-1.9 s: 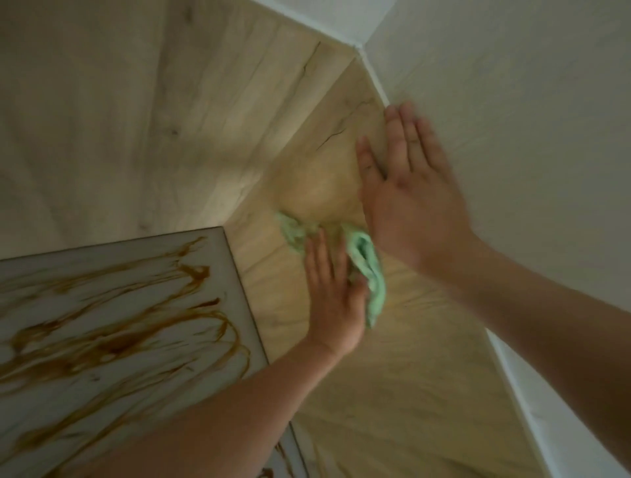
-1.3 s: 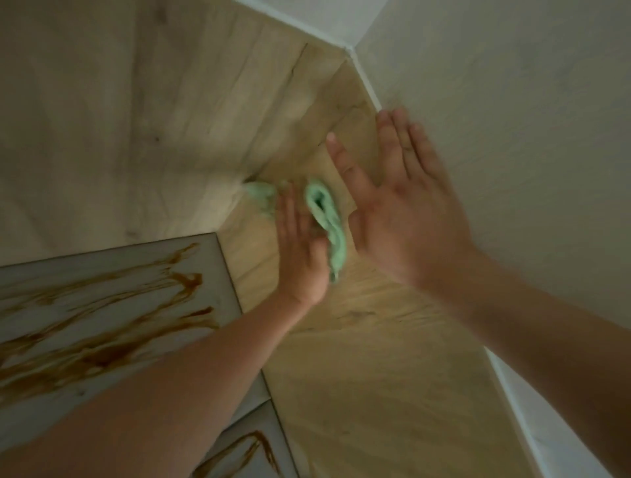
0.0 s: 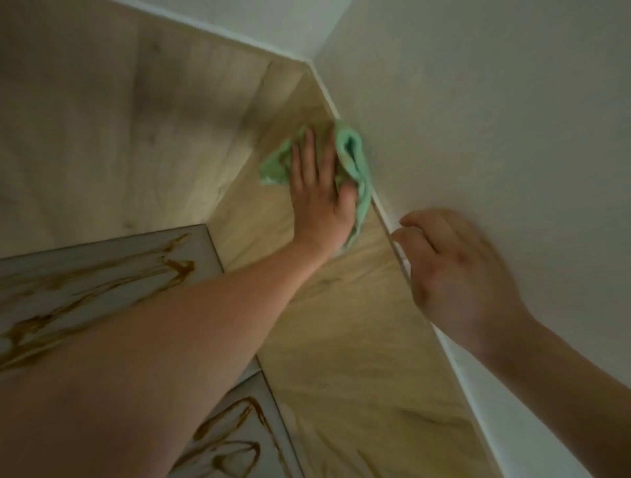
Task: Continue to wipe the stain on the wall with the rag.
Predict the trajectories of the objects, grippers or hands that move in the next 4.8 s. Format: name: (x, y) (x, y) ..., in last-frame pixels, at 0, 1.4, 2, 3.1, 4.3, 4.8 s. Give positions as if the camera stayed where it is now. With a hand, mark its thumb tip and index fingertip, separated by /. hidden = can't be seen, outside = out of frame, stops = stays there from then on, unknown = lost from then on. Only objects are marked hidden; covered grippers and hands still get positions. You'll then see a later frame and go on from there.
green rag: (325, 168) (247, 297) (335, 297) (315, 308) (299, 340) (269, 352)
left hand: (344, 177)/(328, 135) (247, 296)/(240, 290) (358, 321)/(333, 278) (333, 313)/(305, 293) (308, 346)/(289, 332) (266, 347)/(278, 344)
right hand: (429, 253)/(411, 243) (374, 246)/(361, 209) (369, 249)/(361, 215) (365, 265)/(343, 239) (407, 354)/(394, 333) (400, 358)/(392, 370)

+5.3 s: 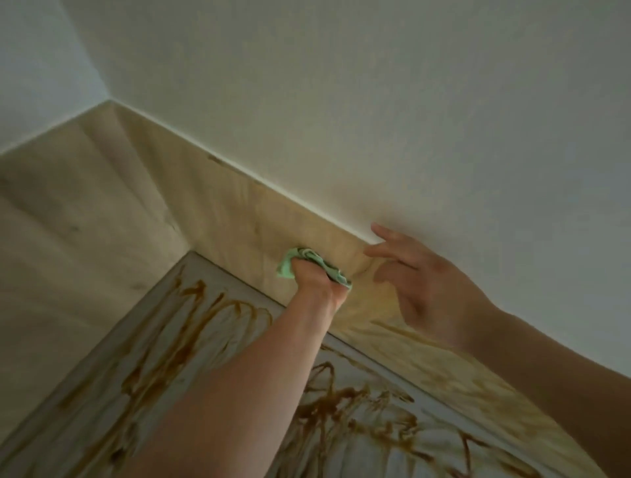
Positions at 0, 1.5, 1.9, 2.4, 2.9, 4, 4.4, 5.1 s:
green rag: (314, 264) (336, 346) (337, 328) (332, 328) (327, 313) (337, 290) (358, 291) (323, 317)
left hand: (305, 255)/(325, 247) (327, 337)/(336, 327) (284, 295)/(304, 282) (269, 280)/(271, 297) (314, 289)/(332, 292) (333, 283)/(328, 293) (350, 289)/(353, 294) (312, 317)/(313, 318)
right hand: (402, 277)/(380, 285) (393, 305)/(343, 295) (397, 304)/(383, 296) (359, 279)/(343, 277) (369, 318)/(383, 322) (346, 296)/(344, 289) (371, 296)/(370, 294) (331, 323)/(330, 318)

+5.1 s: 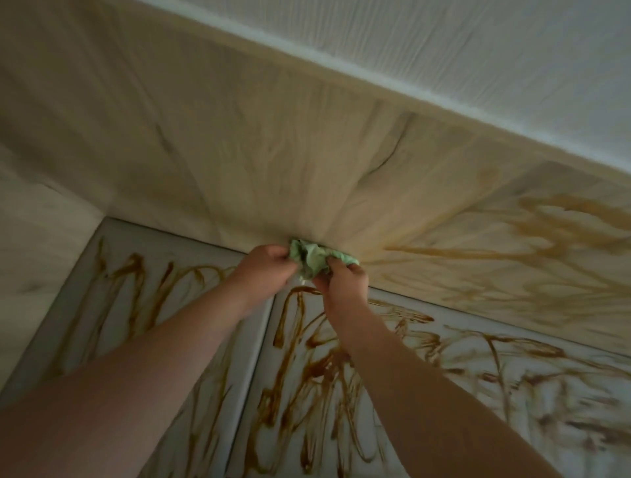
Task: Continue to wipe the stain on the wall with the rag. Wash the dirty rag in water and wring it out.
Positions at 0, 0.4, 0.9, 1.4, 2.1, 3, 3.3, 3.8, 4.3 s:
green rag: (315, 258) (308, 274) (262, 228) (277, 145) hidden hidden hidden hidden hidden
left hand: (302, 263)/(304, 264) (248, 253)/(230, 227) (225, 175)/(223, 182) (204, 143)/(205, 166) unknown
right hand: (328, 264)/(325, 257) (312, 270)/(314, 267) (289, 228)/(289, 208) (313, 145)/(297, 126) unknown

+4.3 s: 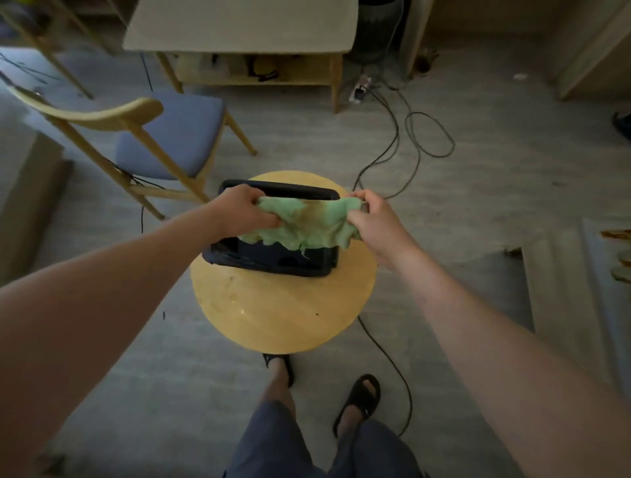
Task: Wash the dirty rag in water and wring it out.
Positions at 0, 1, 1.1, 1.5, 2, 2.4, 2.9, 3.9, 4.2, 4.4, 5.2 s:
green rag: (306, 223) (271, 230) (272, 233) (257, 218) (269, 231) (257, 218) (262, 222) (270, 219) (271, 217) (270, 214) (276, 225)
left hand: (281, 222)/(270, 220) (259, 209)/(264, 214) (262, 209)/(267, 219) (266, 202)/(273, 216) (262, 208)/(266, 221) (265, 214)/(269, 220) (258, 215)/(267, 216) (267, 213)/(277, 216) (261, 223)/(261, 204) (258, 225)/(262, 204) (264, 213)/(267, 226)
right hand: (348, 215)/(342, 202) (289, 223)/(311, 211) (288, 223)/(309, 222) (257, 204)/(256, 219) (286, 222)/(304, 225) (250, 215)/(250, 230) (270, 211)/(278, 222) (273, 213)/(278, 226) (271, 222)/(280, 214) (283, 203)/(286, 215) (284, 218)/(302, 219)

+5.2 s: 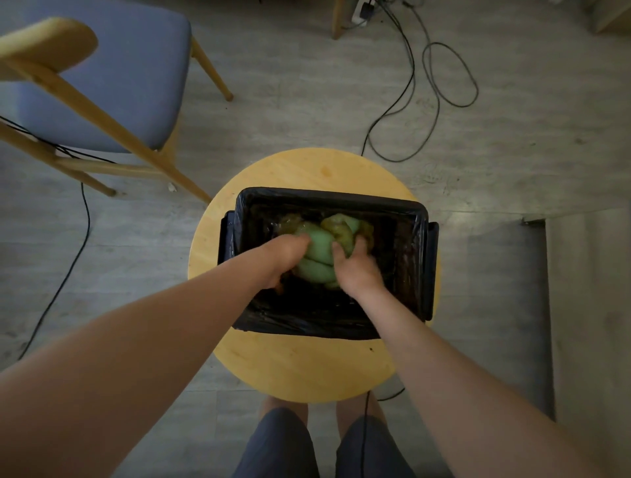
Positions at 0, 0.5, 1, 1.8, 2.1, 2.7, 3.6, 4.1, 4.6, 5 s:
green rag: (323, 249) (316, 241) (320, 258) (323, 262) (320, 251) (321, 257) (324, 253) (301, 248) (325, 249) (305, 259)
left hand: (310, 237)/(307, 248) (320, 248)/(324, 256) (307, 242)/(316, 246) (318, 254)/(329, 256) (322, 237)/(335, 253) (313, 251)/(325, 250) (314, 243)/(328, 246) (307, 234)/(317, 242) (312, 235)/(315, 236) (315, 237)/(323, 248)
right hand: (338, 242)/(356, 235) (311, 243)/(315, 271) (347, 235)/(358, 241) (341, 234)/(347, 246) (318, 252)/(309, 266) (340, 228)/(346, 232) (349, 219)/(350, 233) (301, 239)/(292, 261) (359, 229)/(369, 230) (309, 245)/(303, 263)

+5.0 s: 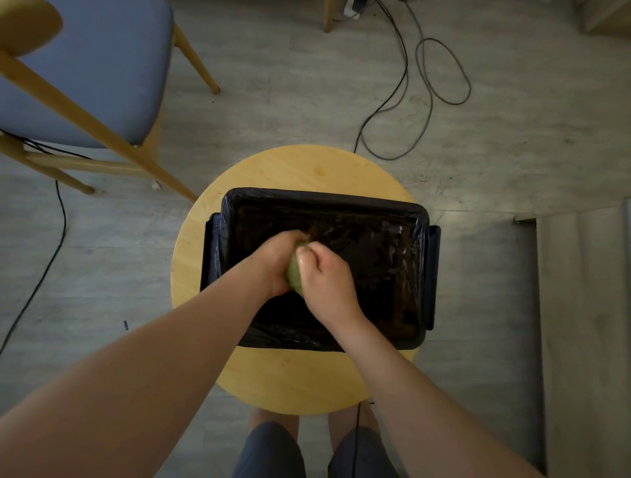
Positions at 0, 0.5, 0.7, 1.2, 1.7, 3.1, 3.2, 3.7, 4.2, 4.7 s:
green rag: (298, 266) (312, 254) (313, 249) (302, 254) (327, 245) (332, 257) (335, 251) (330, 264) (326, 265) (320, 258)
left hand: (309, 241)/(317, 254) (301, 243)/(308, 246) (307, 235)/(309, 237) (303, 244)/(315, 244) (298, 269)/(304, 219) (325, 275)/(327, 232) (326, 266)/(327, 216) (310, 267)/(328, 226) (310, 265)/(319, 243) (317, 283)/(312, 278)
right hand: (303, 250)/(296, 271) (341, 233)/(350, 235) (322, 252)/(325, 251) (310, 235)/(311, 253) (344, 239)/(359, 235) (346, 254)/(327, 243) (341, 237)/(313, 247) (325, 261)/(315, 265) (315, 288)/(316, 276) (330, 265)/(329, 249)

